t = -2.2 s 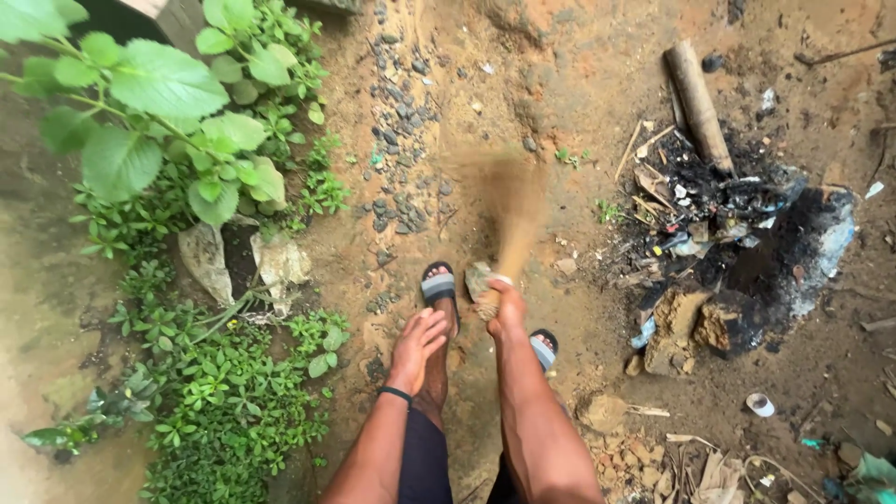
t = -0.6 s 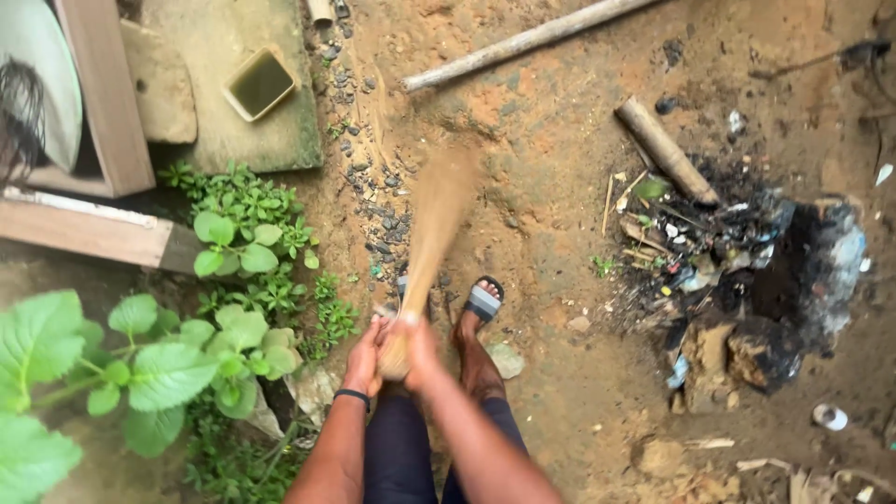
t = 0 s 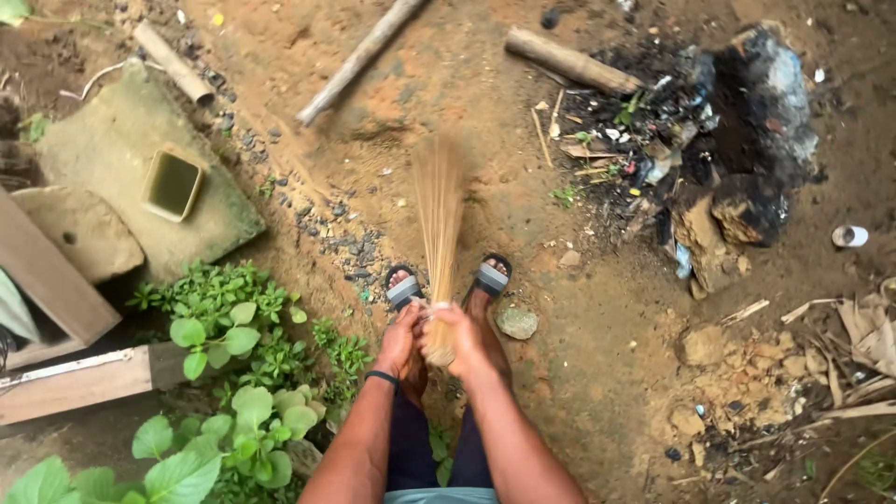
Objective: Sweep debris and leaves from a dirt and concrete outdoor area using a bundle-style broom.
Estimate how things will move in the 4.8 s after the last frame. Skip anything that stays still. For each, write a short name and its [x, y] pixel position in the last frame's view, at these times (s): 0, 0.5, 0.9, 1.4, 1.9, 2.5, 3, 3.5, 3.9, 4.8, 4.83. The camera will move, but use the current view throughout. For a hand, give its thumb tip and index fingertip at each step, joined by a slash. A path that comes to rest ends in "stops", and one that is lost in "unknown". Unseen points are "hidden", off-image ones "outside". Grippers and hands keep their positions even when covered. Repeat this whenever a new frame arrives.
bundle-style stick broom: [440, 252] [551, 251] [603, 204] [519, 186] [337, 243] [220, 168] [201, 34] outside outside outside outside
left hand: [414, 302]/[427, 299] [484, 302]/[492, 303] [475, 280]/[478, 279] [446, 274]/[454, 273] [352, 269]/[371, 273] [245, 208]/[286, 207] [221, 136]/[265, 135] outside/[328, 18] outside/[361, 11] outside outside
right hand: [436, 309]/[432, 305] [543, 316]/[527, 315] [581, 251]/[570, 249] [520, 240]/[510, 244] [384, 283]/[383, 267] [239, 177]/[237, 193] [253, 47]/[244, 75] outside outside outside outside

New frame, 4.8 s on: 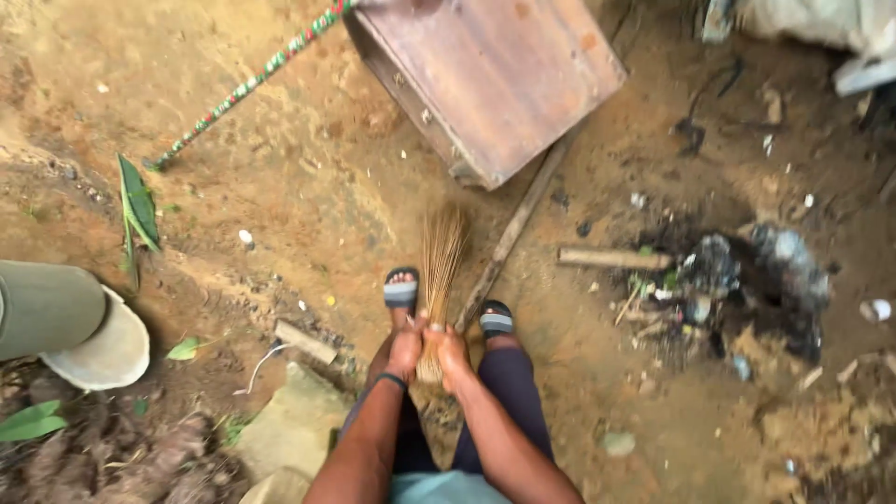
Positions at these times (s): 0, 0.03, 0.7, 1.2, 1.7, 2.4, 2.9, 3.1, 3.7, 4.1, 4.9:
bundle-style stick broom: [438, 287] [435, 287] [446, 298] [472, 300] [591, 291] [610, 266] [527, 258] [514, 285] [464, 339] [348, 328] [349, 255]
left hand: [425, 320]/[434, 320] [421, 317]/[430, 317] [431, 325]/[434, 329] [459, 330]/[459, 332] [554, 345]/[551, 338] [552, 328]/[553, 326] [513, 330]/[518, 325] [496, 352]/[500, 346] [428, 385]/[439, 375] [383, 388]/[397, 374] [356, 347]/[369, 331]
right hand: [428, 335]/[425, 325] [426, 331]/[423, 325] [436, 339]/[432, 332] [463, 345]/[458, 334] [565, 356]/[567, 342] [604, 291]/[589, 289] [525, 295]/[521, 294] [534, 343]/[526, 328] [462, 386]/[458, 385] [396, 384]/[392, 368] [365, 272]/[367, 277]

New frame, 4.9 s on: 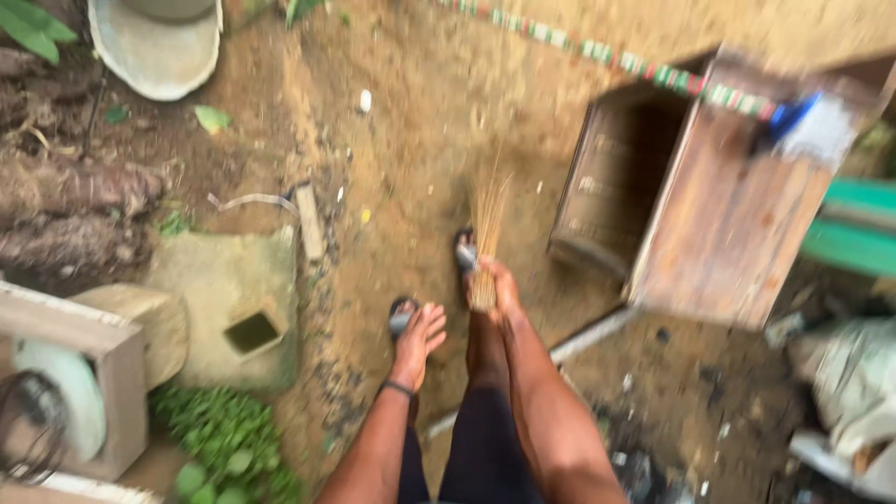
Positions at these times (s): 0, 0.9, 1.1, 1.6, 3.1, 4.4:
bundle-style stick broom: [487, 238] [449, 258] [415, 144] [381, 260] [280, 95] [281, 62]
left hand: [426, 309]/[434, 302] [453, 283]/[455, 290] [443, 278]/[449, 278] [399, 306]/[406, 304] [324, 198]/[350, 190] [295, 116]/[320, 133]
right hand: [486, 263]/[479, 266] [486, 245]/[480, 268] [448, 192]/[442, 196] [410, 247]/[406, 256] [316, 131]/[313, 140] [344, 74]/[344, 86]

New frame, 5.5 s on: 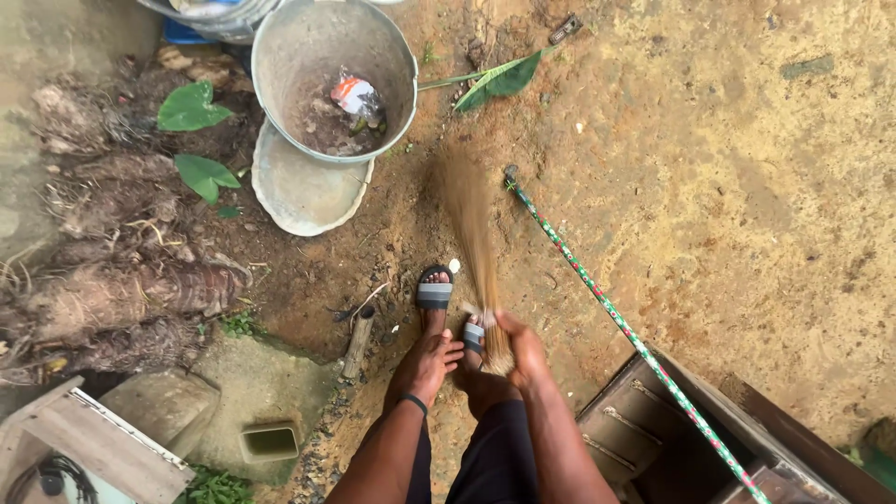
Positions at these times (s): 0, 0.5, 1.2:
bundle-style stick broom: [479, 259] [501, 260] [586, 291]
left hand: [446, 332]/[450, 331] [507, 330]/[511, 335] [584, 377]/[579, 375]
right hand: [501, 311]/[490, 312] [512, 340]/[503, 330] [578, 383]/[571, 380]

